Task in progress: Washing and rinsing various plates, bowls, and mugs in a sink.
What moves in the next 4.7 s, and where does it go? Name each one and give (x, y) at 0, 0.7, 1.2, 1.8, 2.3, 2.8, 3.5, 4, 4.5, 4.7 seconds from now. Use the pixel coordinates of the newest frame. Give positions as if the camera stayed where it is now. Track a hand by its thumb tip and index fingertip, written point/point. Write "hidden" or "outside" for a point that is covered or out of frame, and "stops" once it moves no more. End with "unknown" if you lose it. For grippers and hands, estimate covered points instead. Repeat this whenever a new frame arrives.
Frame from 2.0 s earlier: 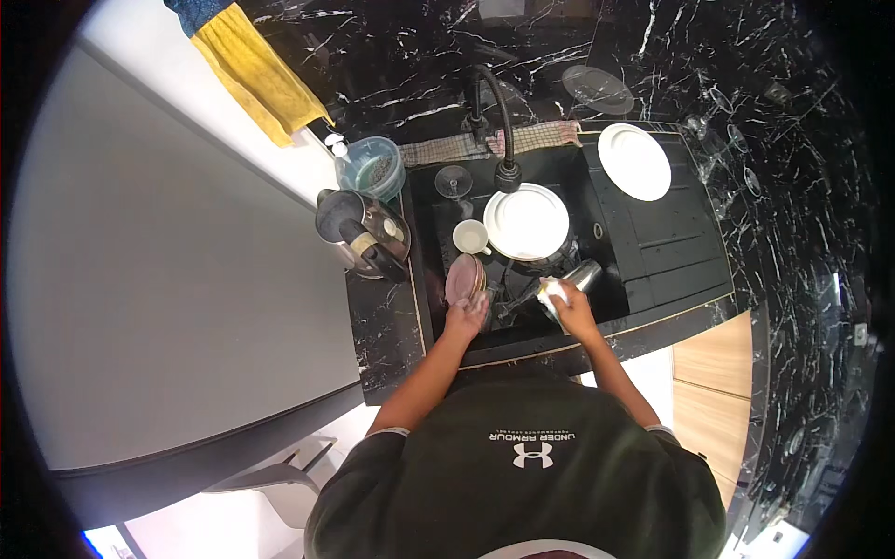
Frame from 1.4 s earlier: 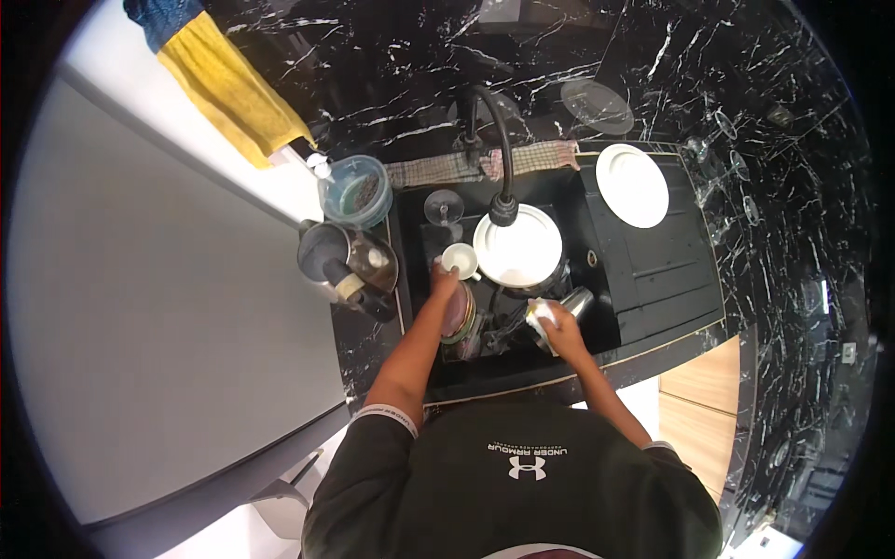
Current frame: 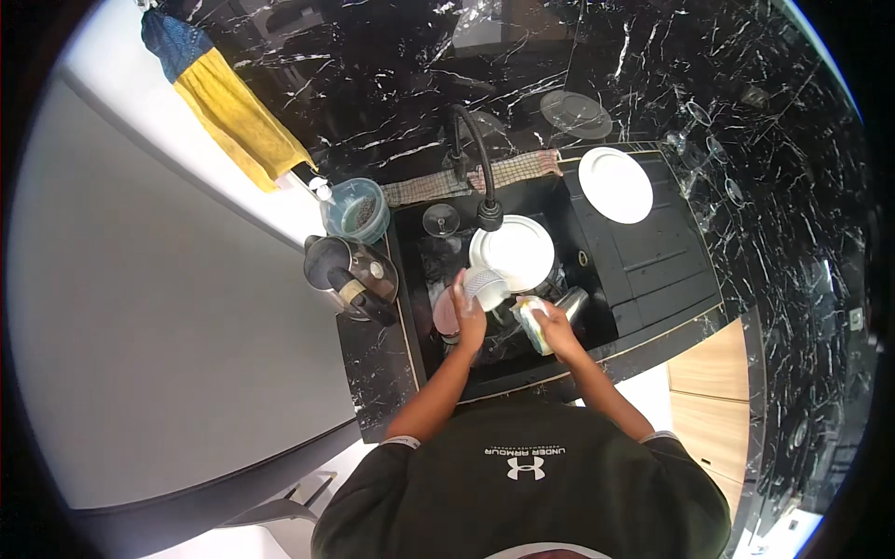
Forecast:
white patterned mug: (485, 288) (495, 314) (513, 327) (506, 323) (516, 331) (496, 327) (473, 307) (486, 322) (494, 336) (494, 340)
yellow and green sponge: (533, 324) (499, 336) (527, 356) (525, 353) (523, 351) (509, 341) (488, 326) (530, 338) (412, 232) (362, 209)
left hand: (477, 300)/(464, 273) (481, 314)/(486, 310) (504, 318)/(504, 313) (494, 307)/(504, 315) (507, 337)/(513, 323) (489, 305)/(487, 307) (465, 306)/(474, 299) (458, 309)/(469, 300) (470, 321)/(482, 318) (466, 325)/(477, 322)
right hand: (529, 314)/(523, 306) (505, 353)/(512, 329) (506, 349)/(503, 333) (500, 352)/(504, 325) (526, 329)/(509, 329) (494, 362)/(492, 340) (488, 348)/(490, 318) (533, 321)/(523, 317) (395, 223)/(396, 222) (363, 192)/(364, 193)

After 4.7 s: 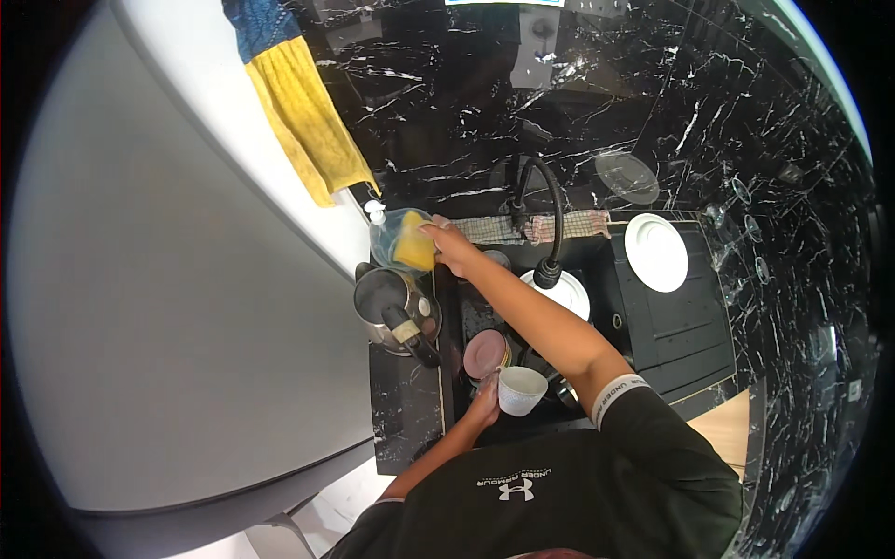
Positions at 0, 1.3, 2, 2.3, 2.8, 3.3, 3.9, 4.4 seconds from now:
white patterned mug: (522, 390) (516, 382) (521, 361) (523, 324) (528, 314) (514, 307) (522, 290) (529, 282)
left hand: (496, 372)/(507, 370) (504, 363)/(519, 365) (508, 344)/(520, 345) (511, 309)/(521, 308) (510, 298)/(523, 297) (503, 291)/(498, 287) (547, 341)/(539, 336) (557, 348)/(550, 335)
right hand: (420, 227)/(419, 227) (508, 229)/(505, 224) (521, 284)/(512, 286) (523, 303)/(519, 301) (524, 300)/(530, 303) (510, 306)/(515, 299) (550, 278)/(533, 279) (555, 272)/(538, 275)

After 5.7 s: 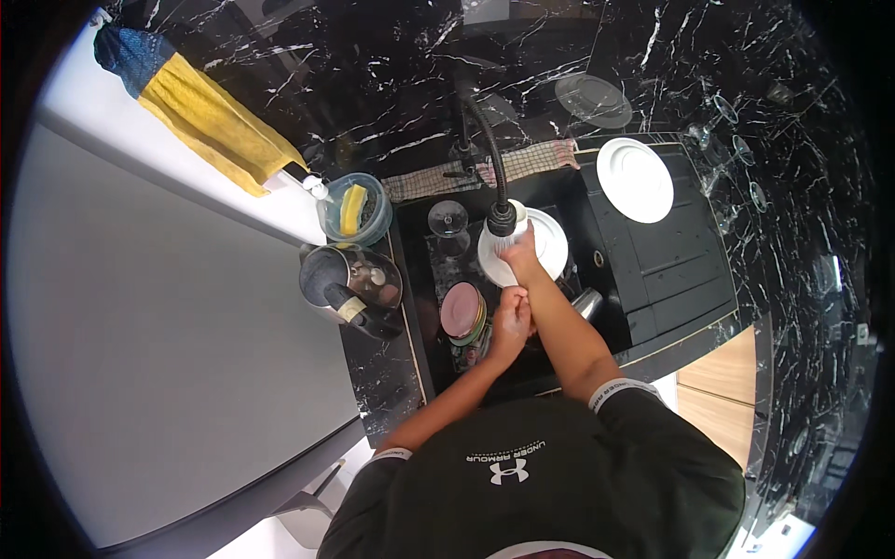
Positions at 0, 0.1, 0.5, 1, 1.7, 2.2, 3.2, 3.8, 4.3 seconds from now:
white patterned mug: (509, 229) (505, 232) (510, 235) (505, 255) (503, 249) (502, 265) (516, 246) (492, 254) (517, 250)
left hand: (528, 295)/(521, 295) (532, 289)/(524, 288) (512, 245)/(502, 239) (500, 227)/(504, 229) (479, 239)/(509, 234) (469, 259)/(497, 254) (525, 276)/(524, 258) (486, 264)/(483, 254) (515, 236)/(516, 234)
right hand: (523, 219)/(505, 211) (514, 221)/(498, 214) (527, 217)/(515, 218) (510, 228)/(511, 232) (513, 275)/(512, 266) (508, 239)/(504, 241) (528, 233)/(511, 231) (484, 235)/(480, 234) (526, 225)/(519, 221)

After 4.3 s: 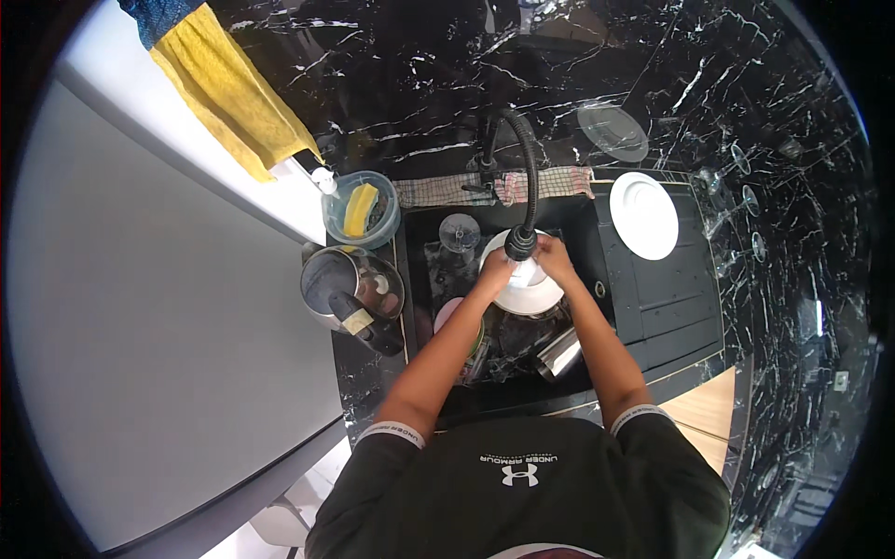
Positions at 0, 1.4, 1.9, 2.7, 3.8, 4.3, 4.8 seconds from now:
white patterned mug: (522, 271) (510, 346) (514, 354) (541, 375) (590, 346) (651, 291) (689, 205)
black faucet lever: (474, 187) (476, 185) (512, 186) hidden hidden hidden hidden
left hand: (522, 258)/(522, 255) (510, 336)/(506, 344) (500, 336)/(505, 341) (528, 377)/(531, 362) (581, 357)/(580, 343) (600, 342)/(598, 331) (589, 337)/(588, 328)
right hand: (533, 247)/(526, 242) (470, 193)/(463, 187) (509, 187)/(505, 192) (538, 373)/(541, 347) (586, 358)/(577, 363) (649, 303)/(642, 309) (685, 218)/(687, 227)

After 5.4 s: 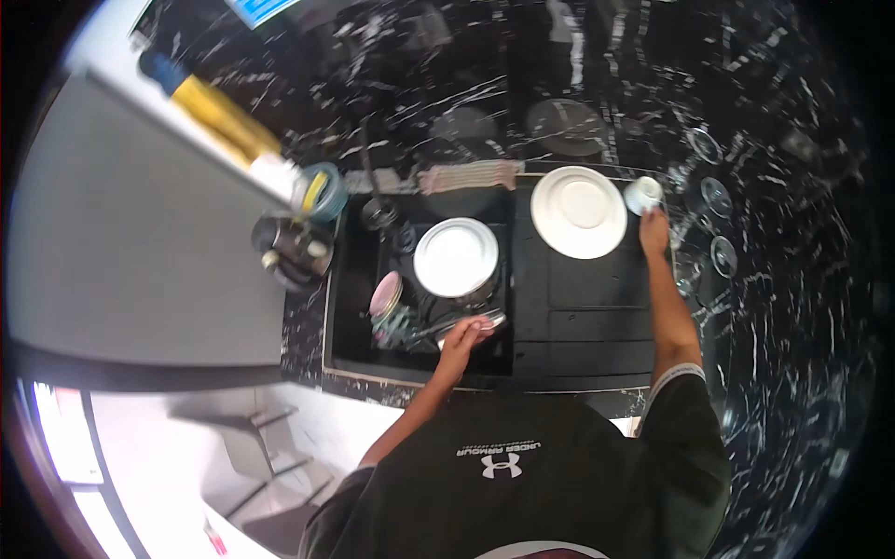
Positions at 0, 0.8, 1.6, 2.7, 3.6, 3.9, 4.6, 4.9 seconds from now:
pink saucer with white underside: (385, 293) (385, 293) (380, 297) (395, 298) (388, 273) (416, 261) (430, 256) (420, 261)
left hand: (473, 327)/(483, 321) (468, 337)/(478, 331) (398, 317)/(391, 302) (402, 316)/(403, 303) (378, 279)/(377, 281) (399, 262)/(399, 263) (402, 251)/(413, 247) (397, 255)/(414, 257)
right hand: (646, 210)/(650, 214) (560, 294)/(557, 280) (460, 232)/(456, 226) (406, 187)/(401, 183) (465, 321)/(463, 313) (458, 317)/(455, 309) (449, 264)/(459, 257) (416, 256)/(419, 246)

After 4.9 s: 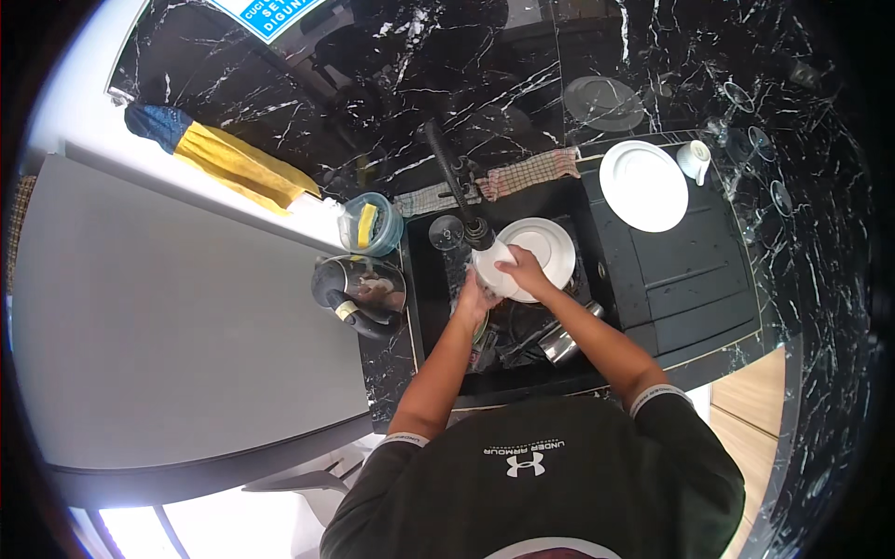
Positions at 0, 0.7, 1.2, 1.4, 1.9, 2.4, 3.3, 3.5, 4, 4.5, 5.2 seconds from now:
pink saucer with white underside: (496, 270) (512, 254) (492, 265) (477, 272) (479, 262) (520, 255) (622, 226) (571, 265) (504, 270) (501, 290) (500, 326)
left hand: (473, 269)/(490, 266) (486, 254)/(499, 249) (466, 254)/(480, 254) (462, 270)/(481, 275) (490, 326)/(482, 310) (481, 326)/(476, 314) (474, 322)/(471, 312) (499, 280)/(501, 274) (481, 256)/(485, 247) (498, 284)/(495, 284) (494, 323)/(493, 320)
right hand: (499, 265)/(497, 253) (493, 277)/(491, 253) (514, 274)/(497, 259) (503, 284)/(491, 268) (481, 266)/(480, 247) (522, 274)/(529, 260) (642, 226)/(637, 218) (584, 257)/(579, 253) (511, 232)/(515, 218) (440, 207)/(440, 200) (612, 192)/(625, 161)

